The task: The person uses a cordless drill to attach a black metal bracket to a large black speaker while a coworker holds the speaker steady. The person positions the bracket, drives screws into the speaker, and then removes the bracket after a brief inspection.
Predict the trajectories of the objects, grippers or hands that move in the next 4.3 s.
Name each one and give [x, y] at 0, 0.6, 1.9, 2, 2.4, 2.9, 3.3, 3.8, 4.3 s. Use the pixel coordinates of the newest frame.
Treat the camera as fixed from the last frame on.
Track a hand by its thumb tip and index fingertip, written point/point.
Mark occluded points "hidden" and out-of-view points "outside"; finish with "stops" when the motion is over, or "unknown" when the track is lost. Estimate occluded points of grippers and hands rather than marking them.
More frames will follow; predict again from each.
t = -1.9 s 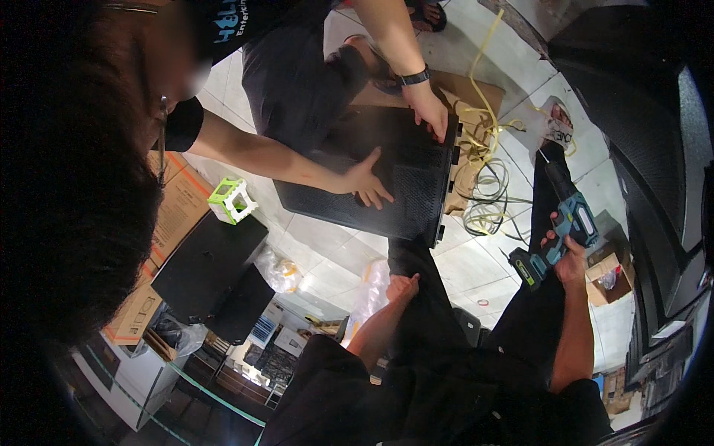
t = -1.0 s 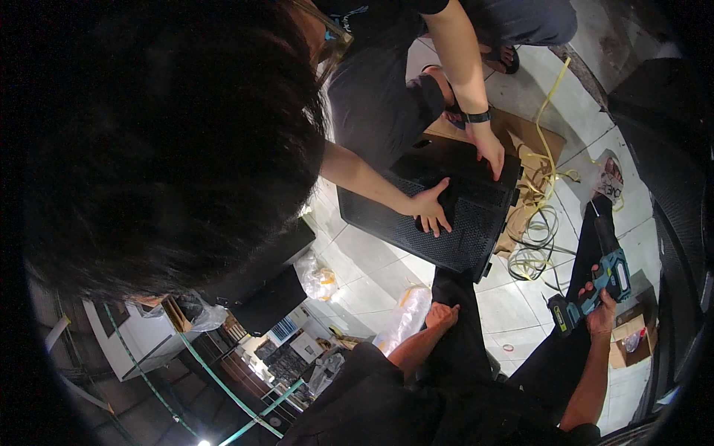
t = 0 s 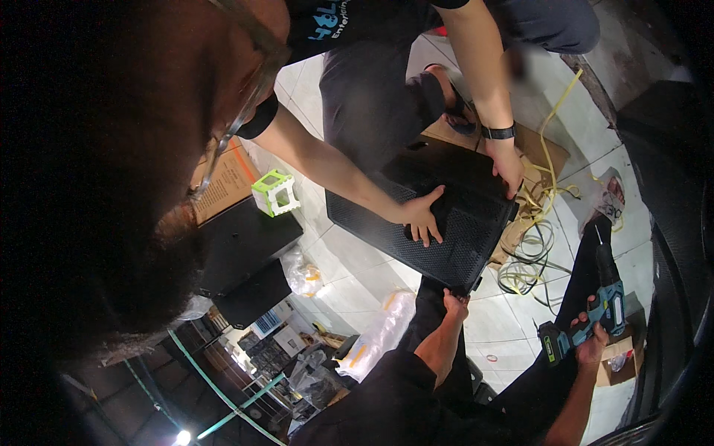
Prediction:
teal cordless drill: [596, 310] [596, 311] [611, 303] [606, 300] [608, 306] [600, 308] stops
left hand: [443, 288]/[455, 285] [445, 287]/[459, 285] [453, 322]/[484, 254] [458, 261]/[437, 220] [400, 193]/[352, 161] [501, 256]/[486, 200] [484, 247]/[493, 200] [488, 228]/[499, 199] [488, 241]/[499, 196]
right hand: [594, 323]/[595, 297] [597, 324]/[597, 299] [610, 313]/[604, 289] [607, 312]/[600, 288] [607, 317]/[605, 290] [603, 318]/[600, 291] [599, 318]/[598, 290] [601, 311]/[597, 286] [602, 310]/[600, 286]

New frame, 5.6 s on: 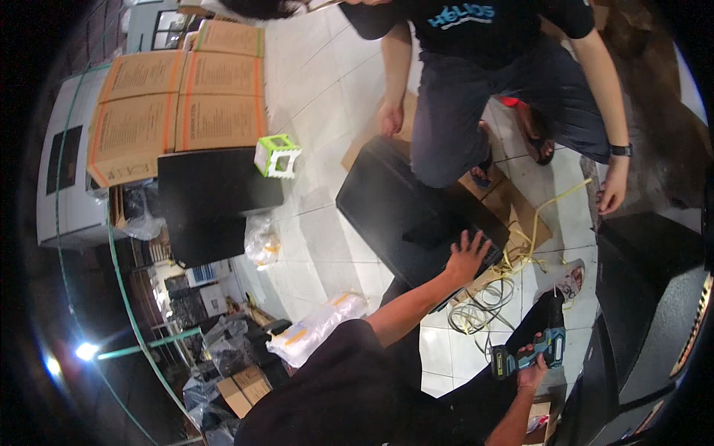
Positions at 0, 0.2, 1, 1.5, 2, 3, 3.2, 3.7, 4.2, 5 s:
teal cordless drill: [541, 347] [548, 353] [552, 347] [567, 351] [559, 348] [560, 325] [563, 326] stops
left hand: [471, 274]/[491, 238] [485, 287]/[495, 250] [479, 285]/[490, 251] [474, 283]/[489, 249] [479, 274]/[492, 238] [479, 256]/[492, 216] [481, 256]/[493, 215] [496, 270]/[492, 251] [492, 385]/[461, 404] [375, 301]/[322, 271]
right hand: [542, 354]/[544, 336] [547, 358]/[551, 339] [551, 352]/[552, 335] [567, 357]/[567, 342] [552, 357]/[561, 335] [556, 325]/[561, 312] stops

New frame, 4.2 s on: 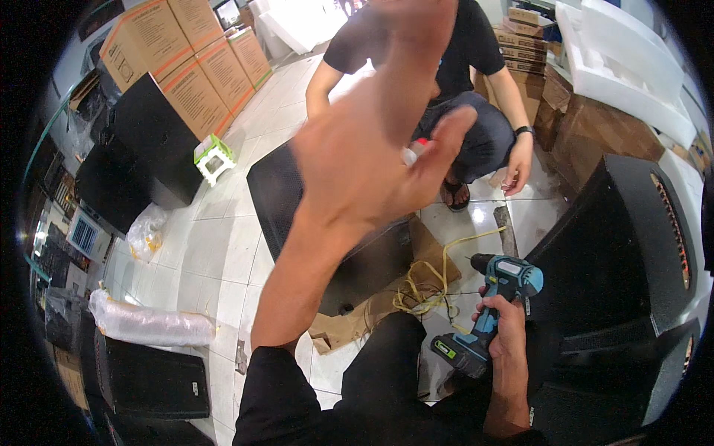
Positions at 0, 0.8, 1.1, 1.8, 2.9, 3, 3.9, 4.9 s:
left hand: [436, 100]/[394, 46] [299, 51]/[279, 26] [276, 75]/[272, 79] [386, 249]/[368, 216] [373, 254]/[356, 218] [373, 254]/[356, 217] [328, 86]/[291, 57] [365, 210]/[359, 198]

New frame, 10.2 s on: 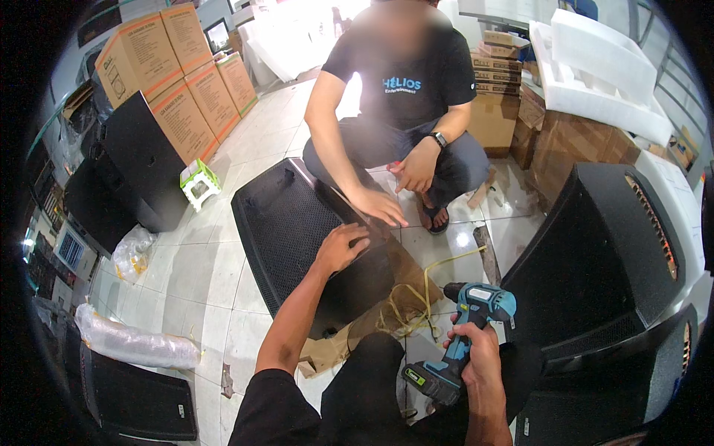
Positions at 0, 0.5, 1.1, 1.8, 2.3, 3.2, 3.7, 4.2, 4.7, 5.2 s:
teal cordless drill: [466, 331] [456, 327] [457, 323] [426, 327] [422, 271] [334, 389] [448, 328] [467, 281] [445, 296] [445, 296]
left hand: [367, 242]/[366, 233] [368, 242]/[366, 234] [366, 241]/[365, 234] [368, 233]/[365, 222] [281, 143]/[251, 143] [445, 293]/[456, 300] [458, 290]/[460, 298] [460, 270]/[459, 274] [435, 293]/[429, 293] [433, 390]/[431, 384]
right hand: [459, 326]/[461, 316] [457, 325]/[457, 315] [457, 325]/[455, 317] [464, 323]/[463, 314] [455, 311]/[454, 306] [426, 364]/[443, 315] [405, 411]/[409, 400] [427, 397]/[430, 391] [416, 395]/[425, 376] [406, 376]/[411, 360]

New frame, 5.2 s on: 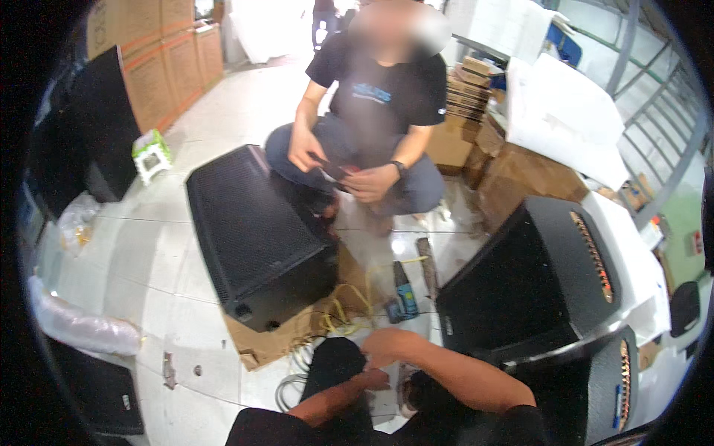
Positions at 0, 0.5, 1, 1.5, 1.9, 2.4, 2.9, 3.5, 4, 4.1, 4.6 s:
left hand: [388, 390]/[386, 383] [407, 375]/[409, 364] [409, 374]/[409, 368] [380, 344]/[379, 337] [320, 207]/[322, 203] [276, 158]/[275, 154] [215, 164]/[205, 167] [278, 229]/[276, 228] [282, 235]/[279, 234] [280, 226]/[276, 227] [353, 235]/[345, 236]
right hand: [370, 370]/[374, 356] [380, 367]/[380, 354] [380, 364]/[380, 351] [345, 359]/[327, 316] [333, 307]/[316, 288] [383, 327]/[375, 321] [384, 310]/[382, 310] [379, 333]/[366, 325] [395, 349]/[379, 335] [394, 343]/[378, 328] [389, 345]/[376, 331]

